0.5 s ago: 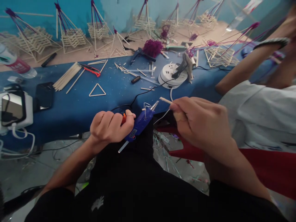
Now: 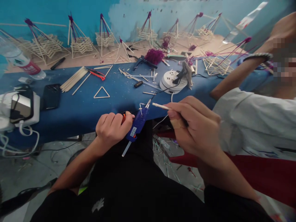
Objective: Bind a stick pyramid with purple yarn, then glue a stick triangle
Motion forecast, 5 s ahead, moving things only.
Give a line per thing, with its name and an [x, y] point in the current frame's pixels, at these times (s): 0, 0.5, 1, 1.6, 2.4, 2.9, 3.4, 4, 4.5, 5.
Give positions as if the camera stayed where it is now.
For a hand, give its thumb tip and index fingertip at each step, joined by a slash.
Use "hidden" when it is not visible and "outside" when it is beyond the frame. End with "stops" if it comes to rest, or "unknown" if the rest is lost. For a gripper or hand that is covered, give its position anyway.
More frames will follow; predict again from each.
blue hot glue gun with orange trigger: [138, 122] [136, 130] [133, 133] stops
short wooden stick: [162, 107] [159, 99] [152, 109] [152, 110] [152, 110] [153, 111] [153, 112] [151, 111] [152, 112] [153, 113]
left hand: [133, 115]/[129, 117] [131, 121]/[124, 123] [128, 123]/[117, 132] [124, 122]/[114, 134] stops
right hand: [170, 111]/[161, 112] [163, 105]/[156, 109] [155, 113]/[151, 118] [155, 115]/[150, 120] [155, 114]/[149, 119] [154, 112]/[152, 124] [153, 112]/[151, 124] [153, 113]/[146, 118] [153, 113]/[147, 121] [155, 112]/[150, 123]

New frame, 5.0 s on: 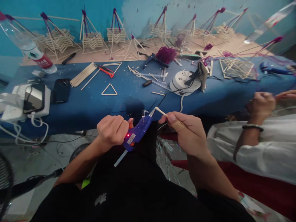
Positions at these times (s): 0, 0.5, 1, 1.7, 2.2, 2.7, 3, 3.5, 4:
blue hot glue gun with orange trigger: [138, 131] [136, 122] [140, 104] [140, 86] [140, 88] stops
short wooden stick: [164, 113] [172, 106] [185, 101] [205, 104] [179, 92] [152, 102] [154, 107] [161, 112] [163, 117]
left hand: [132, 119]/[122, 133] [132, 115]/[123, 126] [133, 105]/[132, 108] [138, 93]/[133, 88] [160, 98]/[153, 98] [162, 103]/[142, 103] [163, 108]/[146, 109] [166, 111]/[154, 112] [165, 113]/[155, 111]
right hand: [167, 113]/[158, 124] [173, 107]/[165, 115] [185, 104]/[180, 105] [202, 109]/[201, 105] [179, 98]/[176, 100] [154, 110]/[158, 109] [154, 113]/[159, 116] [163, 113]/[167, 119] [160, 116]/[168, 118]

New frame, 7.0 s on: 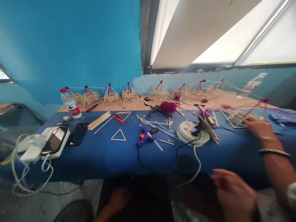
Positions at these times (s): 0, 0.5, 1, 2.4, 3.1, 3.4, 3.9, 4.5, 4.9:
blue hot glue gun with orange trigger: [148, 136] [148, 136] [148, 136] [147, 136] [148, 138] [138, 140] [136, 140] [139, 140] [140, 142]
left hand: [129, 193]/[128, 198] [131, 192]/[131, 195] [132, 195]/[131, 199] [143, 144]/[142, 142] [143, 153]/[145, 144] [141, 154]/[141, 150] [140, 157]/[142, 153] [143, 158]/[144, 155] [145, 159]/[145, 156]

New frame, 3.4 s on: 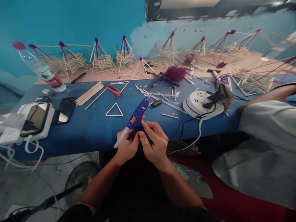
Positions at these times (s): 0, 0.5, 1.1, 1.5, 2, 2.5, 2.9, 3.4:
blue hot glue gun with orange trigger: [138, 115] [135, 116] [139, 116] [140, 117] [141, 117] [142, 117] [142, 118] [108, 112]
left hand: [141, 131]/[142, 126] [141, 135]/[142, 129] [144, 136]/[145, 131] [146, 136]/[146, 131] [146, 136]/[147, 132] [147, 137]/[147, 132] [146, 136]/[147, 132] [122, 128]/[121, 124]
right hand: [141, 131]/[138, 121] [156, 117]/[153, 116] [155, 111]/[152, 110] [154, 111]/[151, 111] [154, 112]/[151, 112] [155, 112]/[152, 112] [154, 112]/[152, 115] [179, 99]/[187, 87]

